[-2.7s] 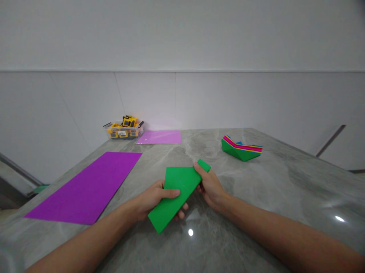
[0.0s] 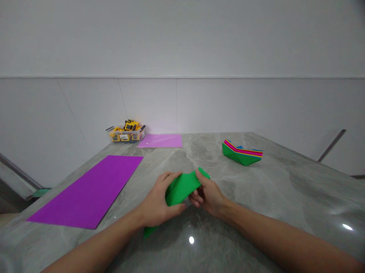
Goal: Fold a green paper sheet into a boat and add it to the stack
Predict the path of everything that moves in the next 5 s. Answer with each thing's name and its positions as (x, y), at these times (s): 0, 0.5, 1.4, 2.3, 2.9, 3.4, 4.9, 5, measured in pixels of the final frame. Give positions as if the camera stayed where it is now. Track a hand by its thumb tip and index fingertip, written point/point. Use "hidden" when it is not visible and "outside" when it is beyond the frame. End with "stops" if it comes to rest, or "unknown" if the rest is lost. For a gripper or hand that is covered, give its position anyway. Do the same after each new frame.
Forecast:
folded green paper: (179, 191) (175, 195) (176, 201) (182, 194) (181, 198) (180, 196) (183, 182) (181, 177)
left hand: (183, 206)/(184, 175) (190, 200)/(189, 175) (186, 197)/(182, 168) (174, 190)/(182, 175) (171, 198)/(184, 189) (172, 193)/(182, 191) (179, 193)/(172, 193) (180, 191)/(172, 190)
right hand: (196, 168)/(196, 194) (183, 191)/(181, 176) (184, 193)/(174, 177) (190, 182)/(180, 182) (193, 193)/(183, 191) (191, 188)/(187, 195) (192, 181)/(184, 163) (193, 189)/(186, 161)

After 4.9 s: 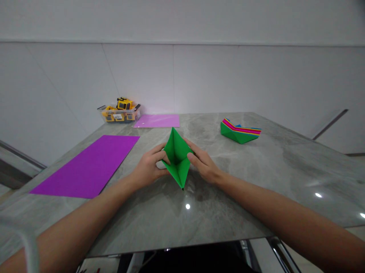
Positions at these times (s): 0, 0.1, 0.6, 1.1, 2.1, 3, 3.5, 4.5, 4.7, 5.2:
folded green paper: (178, 157) (176, 153) (176, 155) (175, 153) (172, 152) (178, 162) (179, 164) (180, 175) (180, 176) (184, 176)
left hand: (174, 168)/(168, 167) (175, 165)/(167, 165) (177, 171)/(164, 168) (178, 169)/(172, 171) (177, 166)/(174, 156) (178, 170)/(178, 150) (179, 176)/(182, 148) (174, 170)/(186, 158) (174, 168)/(184, 156) (177, 171)/(188, 158)
right hand: (187, 156)/(180, 140) (188, 162)/(182, 137) (177, 176)/(181, 142) (175, 170)/(182, 142) (176, 171)/(183, 152) (180, 166)/(186, 163) (182, 165)/(186, 170) (178, 166)/(186, 173) (179, 165)/(189, 174) (183, 164)/(196, 173)

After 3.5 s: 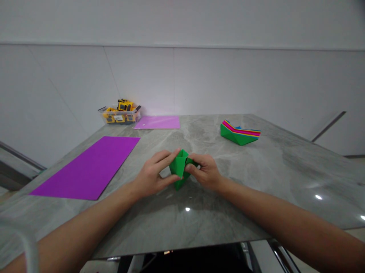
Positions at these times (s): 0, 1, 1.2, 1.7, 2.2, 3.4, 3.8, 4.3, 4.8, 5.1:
folded green paper: (180, 166) (181, 177) (181, 177) (184, 177) (188, 170) (178, 175) (174, 177) (171, 170) (171, 151) (171, 161)
left hand: (180, 178)/(182, 150) (175, 171)/(187, 160) (175, 170)/(185, 158) (178, 173)/(189, 160) (181, 176)/(191, 163) (174, 163)/(176, 170) (173, 163)/(172, 173) (170, 156)/(163, 165) (170, 154)/(160, 134) (166, 159)/(168, 145)
right hand: (183, 166)/(187, 172) (179, 168)/(186, 175) (180, 167)/(190, 176) (184, 165)/(197, 174) (188, 166)/(189, 168) (187, 168)/(183, 172) (184, 168)/(191, 180) (186, 163)/(186, 171) (181, 168)/(176, 171) (188, 176)/(177, 178)

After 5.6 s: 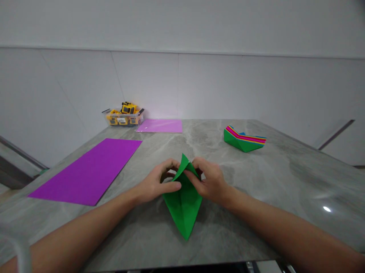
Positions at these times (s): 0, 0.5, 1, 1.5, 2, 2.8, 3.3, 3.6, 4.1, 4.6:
folded green paper: (184, 196) (179, 197) (181, 198) (180, 194) (181, 186) (175, 159) (176, 161) (174, 166) stops
left hand: (183, 183)/(184, 174) (179, 166)/(173, 177) (181, 173)/(172, 182) (179, 168)/(172, 177) (180, 171)/(172, 180) (171, 162)/(172, 159) (177, 165)/(178, 161) (175, 163)/(177, 161) (174, 161)/(176, 160) (168, 153)/(173, 162)
right hand: (187, 172)/(193, 177) (186, 177)/(177, 174) (191, 188)/(188, 194) (183, 183)/(186, 189) (185, 188)/(180, 194) (177, 176)/(173, 169) (184, 166)/(179, 168) (181, 168)/(183, 179) (185, 165)/(188, 160) (182, 169)/(185, 178)

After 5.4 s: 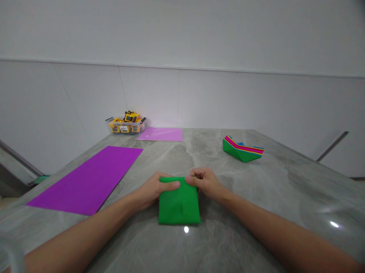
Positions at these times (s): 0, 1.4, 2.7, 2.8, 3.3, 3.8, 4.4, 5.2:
folded green paper: (179, 200) (180, 207) (176, 203) (176, 204) (174, 175) (172, 181) (173, 173) (172, 171)
left hand: (181, 184)/(182, 189) (184, 191)/(177, 200) (175, 168)/(175, 179) (175, 169)/(175, 179) (161, 157)/(160, 170) (168, 159)/(172, 171) (161, 152)/(168, 163) (174, 169)/(171, 167)
right hand: (184, 179)/(192, 184) (179, 190)/(184, 198) (176, 173)/(178, 183) (176, 174)/(179, 183) (177, 173)/(179, 170) (176, 193)/(176, 196) (182, 179)/(182, 183) (182, 178)/(190, 192)

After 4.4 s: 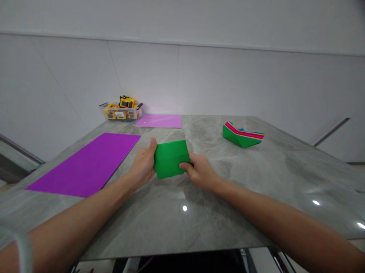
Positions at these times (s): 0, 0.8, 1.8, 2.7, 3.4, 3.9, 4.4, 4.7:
folded green paper: (172, 159) (170, 156) (171, 151) (178, 154) (164, 147) (175, 159) (172, 157) (172, 164)
left hand: (158, 137)/(166, 148) (173, 154)/(170, 153) (171, 151)/(170, 150) (172, 152)/(176, 149) (164, 145)/(160, 142) (174, 157)/(179, 158) (163, 142)/(165, 152) (164, 143)/(163, 156)
right hand: (181, 164)/(181, 167) (181, 163)/(189, 176) (183, 153)/(188, 159) (169, 177)/(170, 177) (182, 161)/(181, 148) (182, 158)/(180, 163) (182, 155)/(184, 163) (182, 158)/(188, 171)

